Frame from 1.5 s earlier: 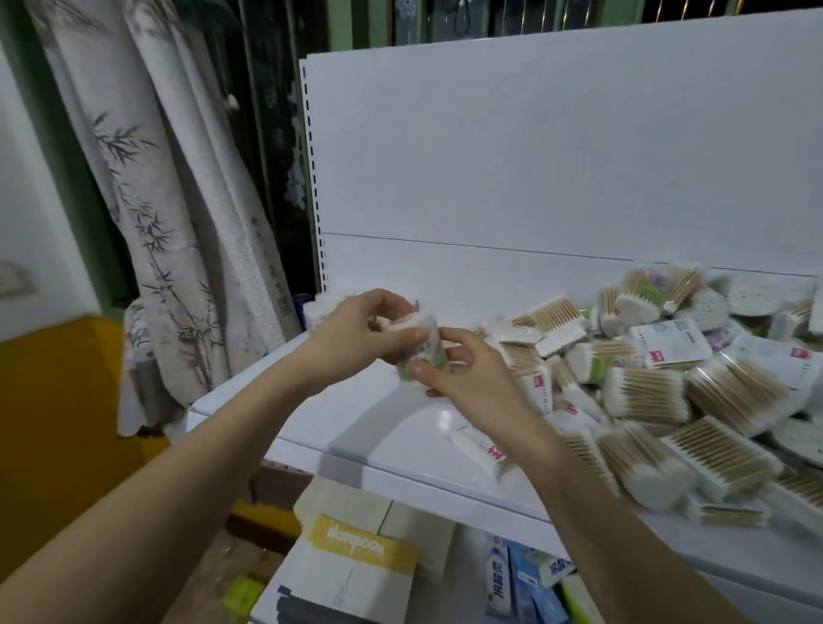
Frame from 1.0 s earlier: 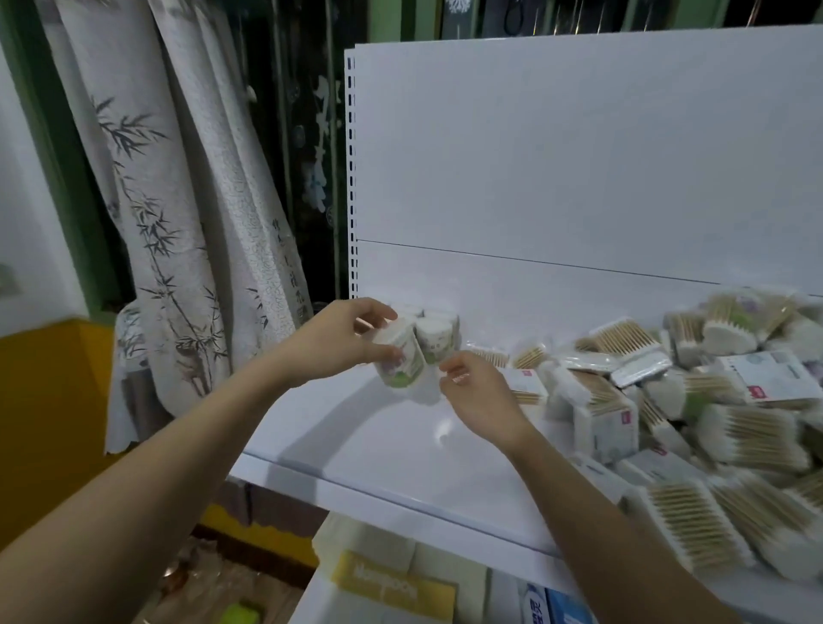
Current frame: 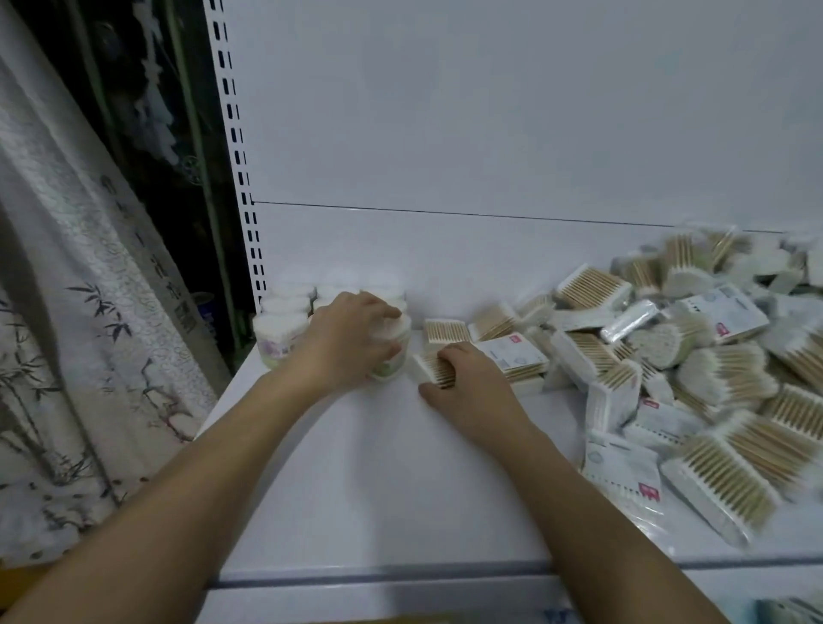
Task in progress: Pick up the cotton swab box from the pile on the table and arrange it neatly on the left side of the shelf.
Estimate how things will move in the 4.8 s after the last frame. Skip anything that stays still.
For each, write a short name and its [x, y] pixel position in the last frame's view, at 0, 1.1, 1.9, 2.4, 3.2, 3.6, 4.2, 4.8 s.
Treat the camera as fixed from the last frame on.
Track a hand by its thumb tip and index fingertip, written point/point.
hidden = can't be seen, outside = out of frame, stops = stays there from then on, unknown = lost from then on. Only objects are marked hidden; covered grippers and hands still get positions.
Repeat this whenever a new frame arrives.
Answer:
heart-shaped cotton swab box: [685, 266] [685, 266] [734, 266] [615, 299] [280, 378] [279, 359] [269, 361] [269, 361]
left hand: [403, 341]/[397, 312] [665, 330]/[662, 309] [807, 239]/[788, 210] [681, 261]/[637, 231] [291, 402]/[256, 336] [294, 385]/[275, 337] [399, 338]/[402, 327] [688, 274]/[669, 252]
right hand: [423, 383]/[438, 369] [697, 299]/[684, 297] [787, 285]/[789, 231] [709, 287]/[640, 284] [362, 389]/[367, 398] [375, 398]/[378, 408] [425, 359]/[433, 373] [780, 266]/[784, 279]

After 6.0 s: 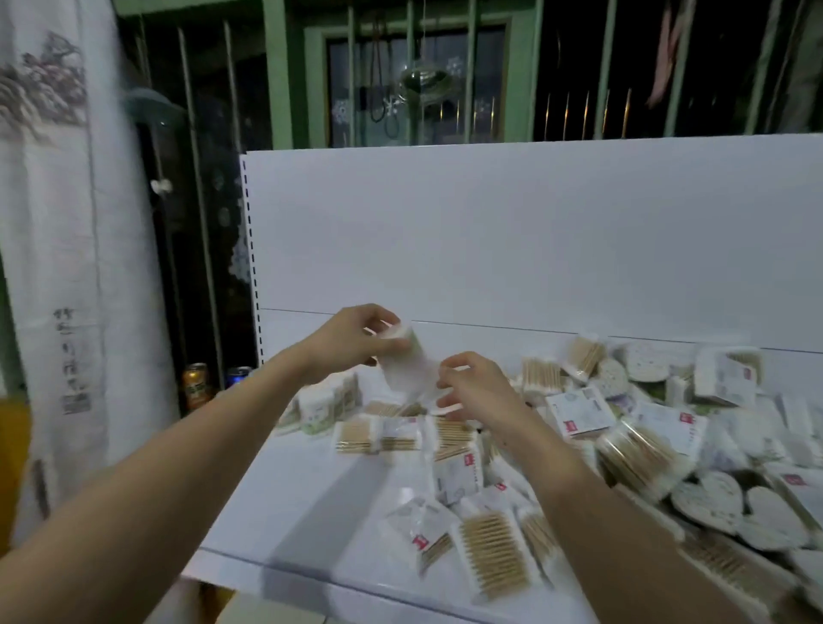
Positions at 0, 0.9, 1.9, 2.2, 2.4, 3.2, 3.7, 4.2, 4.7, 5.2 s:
heart-shaped cotton swab box: [406, 358] [248, 431] [272, 417] [265, 412] stops
heart-shaped cotton swab box: [610, 377] hidden hidden hidden hidden [681, 363] [714, 300] [433, 365] [229, 447] [249, 423]
left hand: [409, 346]/[401, 328] [231, 444]/[246, 390] [264, 422]/[260, 391] [318, 387]/[318, 368] [402, 381]/[401, 375] [657, 374]/[663, 337] [695, 302]/[674, 273] [453, 338]/[428, 335] [286, 461]/[280, 427] [293, 450]/[289, 427]
right hand: [440, 368]/[439, 370] [239, 432]/[256, 408] [317, 455]/[303, 452] [328, 406]/[327, 419] [425, 384]/[432, 408] [710, 367]/[701, 378] [703, 339]/[700, 351] [487, 349]/[486, 364] [308, 467]/[315, 451] [315, 476]/[326, 466]

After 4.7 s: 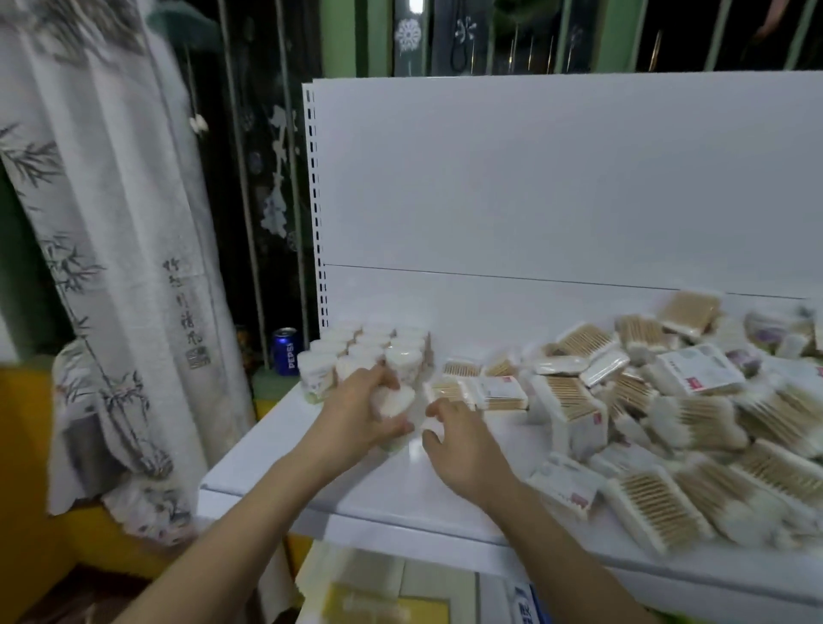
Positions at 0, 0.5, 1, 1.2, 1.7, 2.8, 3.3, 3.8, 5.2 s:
heart-shaped cotton swab box: [392, 412] [402, 384] stops
heart-shaped cotton swab box: hidden hidden hidden hidden hidden [719, 320] [814, 286] [637, 314] [305, 387]
left hand: [413, 423]/[400, 388] [398, 412]/[393, 389] [404, 414]/[405, 376] [422, 399]/[422, 387] [702, 356]/[695, 343] [750, 329]/[720, 309] outside/[820, 238] [675, 304]/[653, 278] [328, 396]/[272, 348]
right hand: [428, 429]/[427, 413] [430, 437]/[432, 427] [429, 439]/[431, 424] [456, 406]/[453, 387] [775, 337]/[765, 350] outside/[822, 336] outside [634, 332]/[661, 305] [419, 435]/[422, 438]

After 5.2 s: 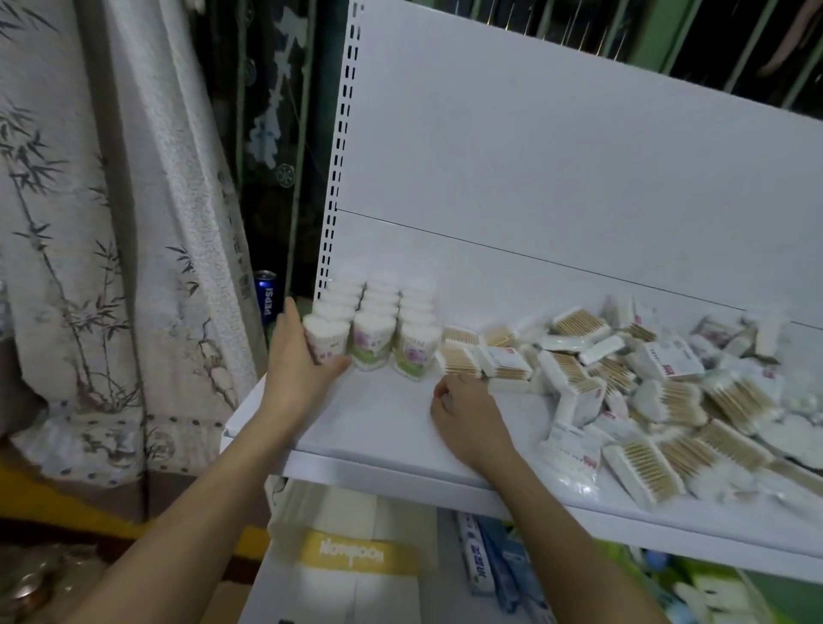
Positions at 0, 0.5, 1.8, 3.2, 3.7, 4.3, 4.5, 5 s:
heart-shaped cotton swab box: hidden hidden [716, 340] [476, 357] [386, 376] [377, 354] [380, 354] [388, 356]
left hand: [355, 350]/[293, 293] [520, 314]/[509, 296] [705, 345]/[687, 321] [486, 375]/[466, 319] [390, 386]/[374, 347] [385, 360]/[366, 326] [420, 353]/[396, 303] [668, 333]/[659, 324]
right hand: [439, 396]/[438, 399] [556, 340]/[555, 353] [776, 338]/[767, 346] [480, 354]/[474, 324] [447, 378]/[439, 376] [452, 386]/[441, 387] [458, 378]/[447, 378] [680, 334]/[671, 351]

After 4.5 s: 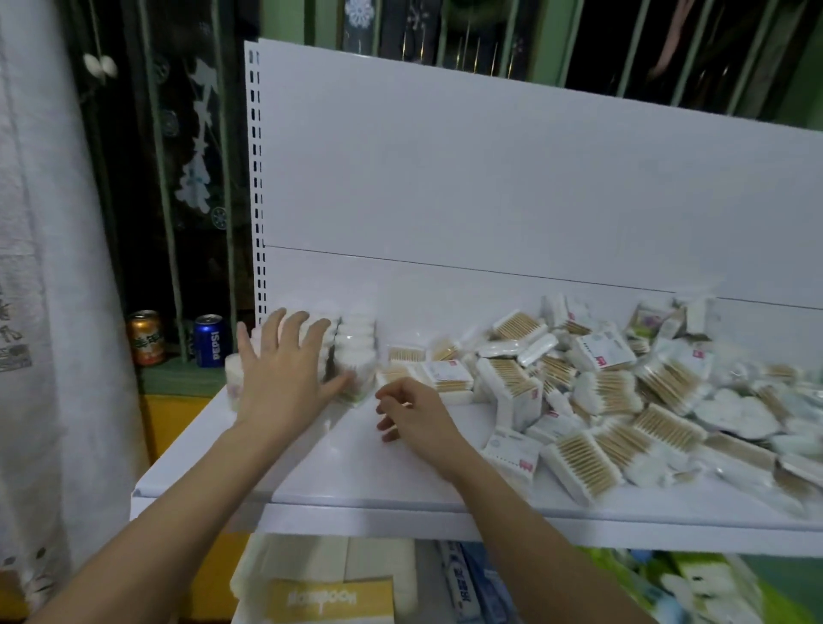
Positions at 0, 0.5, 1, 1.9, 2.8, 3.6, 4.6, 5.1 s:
heart-shaped cotton swab box: [651, 320] [651, 320] [657, 306] [672, 274] [401, 314] [350, 393] hidden hidden
heart-shaped cotton swab box: hidden hidden [772, 347] [772, 347] hidden hidden hidden [747, 358]
left hand: [347, 380]/[318, 333] [579, 327]/[572, 319] [674, 308]/[678, 298] [691, 268]/[688, 250] [422, 314]/[414, 274] [355, 394]/[364, 358] [686, 358]/[683, 347] [749, 361]/[738, 335]
right hand: [388, 400]/[380, 400] [594, 325]/[590, 343] [756, 316]/[751, 328] [707, 270]/[698, 260] [449, 318]/[451, 310] [404, 402]/[401, 393] [707, 347]/[701, 357] [806, 367]/[804, 373]

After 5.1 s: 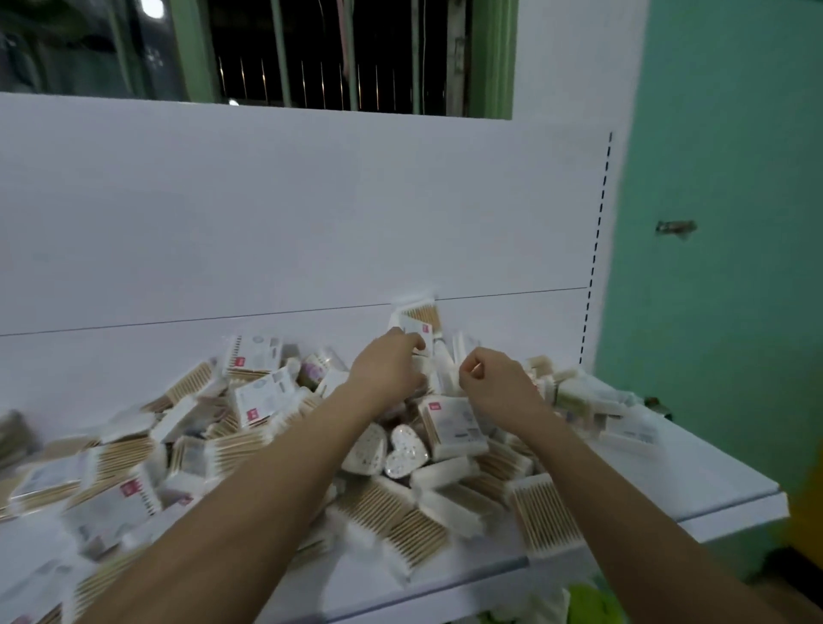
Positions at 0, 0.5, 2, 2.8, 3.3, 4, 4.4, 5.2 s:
heart-shaped cotton swab box: [422, 373] [413, 327] outside outside stops
heart-shaped cotton swab box: [366, 452] [366, 452] [366, 452] [366, 452] [366, 452] [374, 447] [384, 391] outside
left hand: [423, 375]/[421, 346] [422, 322]/[406, 312] outside outside [131, 462]/[152, 424] [375, 470]/[371, 411] [389, 385]/[369, 323] outside
right hand: [466, 373]/[463, 381] [429, 357]/[435, 332] outside outside [168, 464]/[160, 482] [399, 458]/[384, 424] [377, 432]/[372, 367] outside

